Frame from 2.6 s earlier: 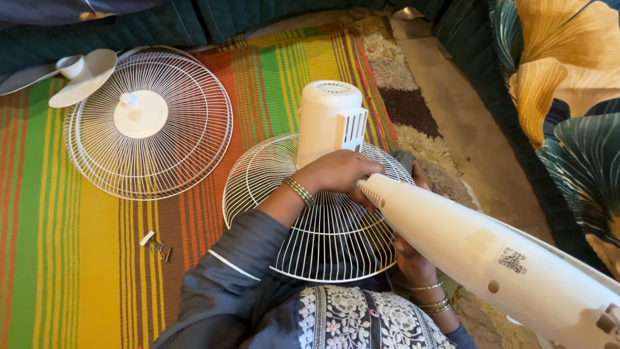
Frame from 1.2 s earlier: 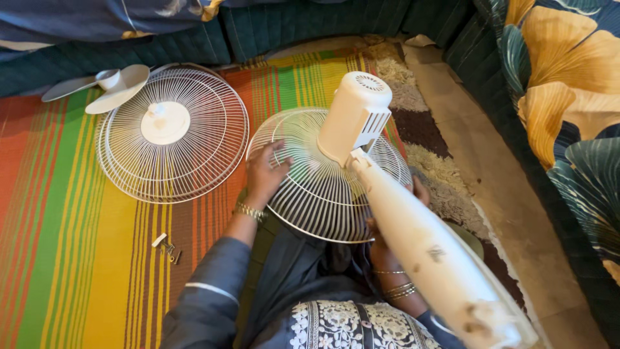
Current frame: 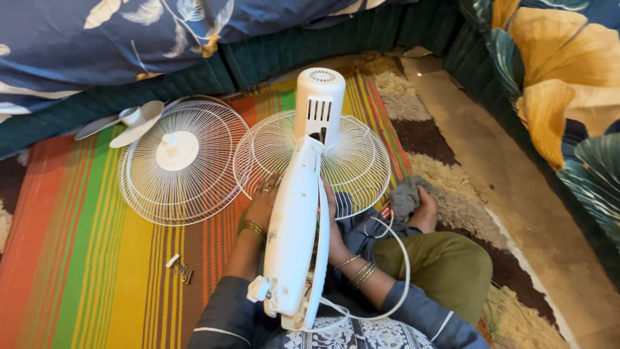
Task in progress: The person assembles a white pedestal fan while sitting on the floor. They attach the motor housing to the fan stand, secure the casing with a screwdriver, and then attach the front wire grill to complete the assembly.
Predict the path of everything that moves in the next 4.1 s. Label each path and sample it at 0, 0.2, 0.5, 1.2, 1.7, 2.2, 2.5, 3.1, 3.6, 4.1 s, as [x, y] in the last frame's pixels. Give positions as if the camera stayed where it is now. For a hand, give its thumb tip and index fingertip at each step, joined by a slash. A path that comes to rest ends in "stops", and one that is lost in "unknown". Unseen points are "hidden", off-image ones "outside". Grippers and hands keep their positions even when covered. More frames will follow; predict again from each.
white fan body with motor and rear grill: [306, 174] [300, 170] [298, 163] [298, 163] [299, 161] [305, 156] [308, 153] stops
left hand: [287, 202]/[290, 179] [280, 201]/[281, 175] [278, 164]/[275, 148] [302, 171]/[299, 139] [300, 169]/[298, 139] [306, 165]/[300, 132] [309, 161]/[303, 130] [302, 168]/[298, 139] stops
right hand: [309, 212]/[329, 183] [302, 212]/[317, 182] [302, 210]/[313, 176] [311, 208]/[306, 175] [314, 207]/[305, 182] [318, 207]/[317, 173] [320, 198]/[321, 165] [313, 206]/[318, 172] stops

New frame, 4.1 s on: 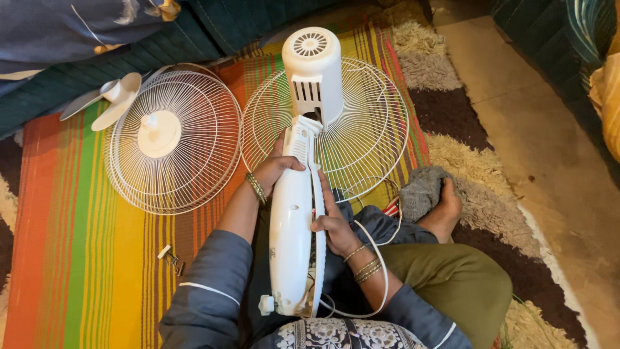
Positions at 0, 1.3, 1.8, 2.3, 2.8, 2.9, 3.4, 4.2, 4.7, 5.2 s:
white fan body with motor and rear grill: [300, 150] [306, 158] [312, 156] [314, 152] [310, 147] [309, 145] [326, 157] [315, 143] [316, 142] [320, 142]
left hand: [300, 168]/[294, 129] [314, 232]/[282, 179] [319, 236]/[279, 186] [327, 236]/[282, 184] [338, 236]/[286, 182] [340, 235]/[288, 183] [313, 195]/[332, 193] [313, 198]/[328, 195] [317, 202]/[325, 187] [320, 177]/[332, 173]
right hand: [316, 229]/[318, 173] [322, 196]/[326, 168] [332, 193]/[329, 169] [337, 185]/[328, 167] [331, 181]/[321, 161] [331, 186]/[322, 163] [342, 170]/[326, 173] [320, 157]/[325, 160] [303, 146]/[319, 142] [306, 146]/[326, 143]

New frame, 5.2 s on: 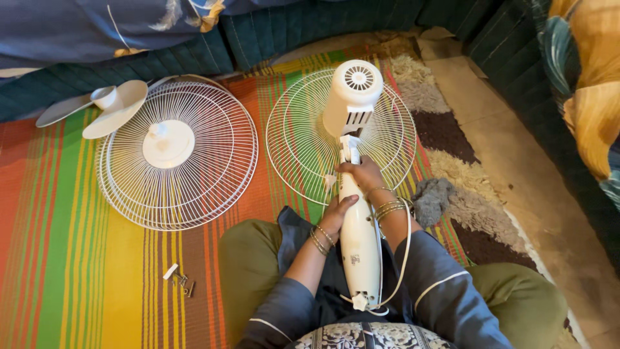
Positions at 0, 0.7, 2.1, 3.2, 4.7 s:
grey cloth: [431, 200] [431, 200] [431, 200] [431, 200] [353, 215]
left hand: [355, 197]/[359, 194] [352, 202]/[357, 201] [359, 200]/[363, 197] [349, 195]/[359, 193] [335, 182]/[355, 191]
right hand: [339, 168]/[351, 166] [337, 173]/[356, 169] [343, 173]/[354, 176] [348, 218]/[366, 185] [354, 256]/[350, 226]

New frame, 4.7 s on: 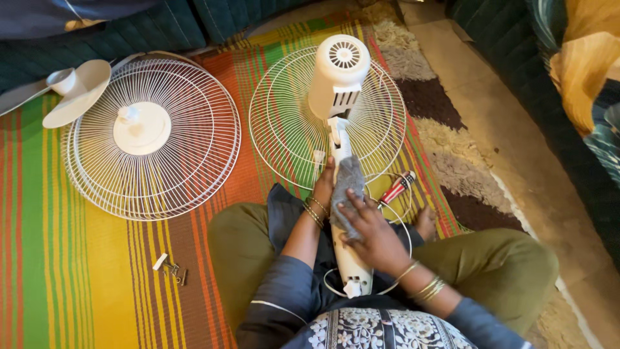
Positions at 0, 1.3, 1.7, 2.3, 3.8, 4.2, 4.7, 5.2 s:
grey cloth: [348, 192] [430, 171] stops
left hand: [327, 159]/[348, 167] [284, 179]/[280, 167] [166, 267]/[161, 262] [161, 254]/[156, 254] [348, 178]/[348, 170] [344, 182]/[349, 170] [324, 179]/[328, 176] [356, 226]/[351, 209]
right hand: [351, 234]/[346, 204] [339, 186]/[344, 172] [341, 186]/[345, 174] [345, 184]/[352, 170] [332, 195]/[346, 166] [333, 189]/[348, 164] [331, 190]/[341, 166] [337, 179]/[346, 154]

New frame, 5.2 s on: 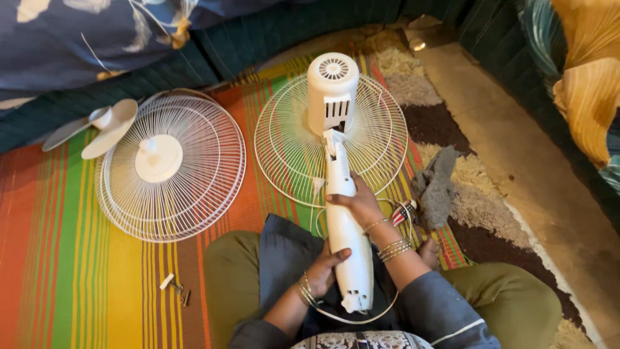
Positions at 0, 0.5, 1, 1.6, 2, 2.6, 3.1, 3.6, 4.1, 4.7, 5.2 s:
white fan body with motor and rear grill: [337, 165] [335, 166] [337, 174] [329, 169] [326, 173] [325, 173] [332, 170] [335, 165] [335, 168] [339, 170] [342, 171]
red-handled screwdriver: [401, 213] [401, 213] [401, 213] [401, 213] [401, 213] [401, 213] [401, 213] [401, 213] [401, 213] [401, 217] [389, 165]
left hand: [348, 250]/[347, 231] [334, 245]/[348, 245] [326, 251]/[344, 254] [326, 191]/[307, 169] [320, 163]/[326, 152] [322, 165]/[314, 153] [308, 161]/[315, 156] [342, 225]/[338, 212] [348, 223]/[344, 209] [353, 221]/[352, 210] [357, 219]/[356, 207]
right hand: [329, 201]/[341, 174] [357, 176]/[358, 174] [348, 178]/[346, 173] [341, 174]/[331, 173] [336, 178]/[327, 174] [333, 170]/[328, 171] [321, 178]/[339, 173] [331, 171]/[334, 165] [344, 162]/[348, 168] [407, 194]/[424, 195] [437, 149]/[445, 127]

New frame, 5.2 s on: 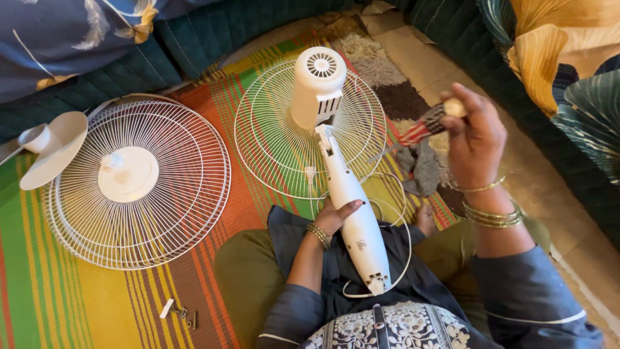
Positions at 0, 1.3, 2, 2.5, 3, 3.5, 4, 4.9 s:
white fan body with motor and rear grill: [334, 160] [340, 182] [332, 157] [333, 155] [331, 156] [330, 154] [332, 157] [335, 170]
red-handled screwdriver: [422, 129] hidden [328, 140] [335, 151] [342, 152] [344, 151] [341, 155] [339, 144]
right hand: [442, 118]/[450, 95] [317, 155]/[333, 136] [347, 138]/[320, 128] [319, 133]/[342, 123] [336, 149]/[358, 129] [330, 145]/[355, 129] [332, 152]/[331, 132] [316, 150]/[325, 127]

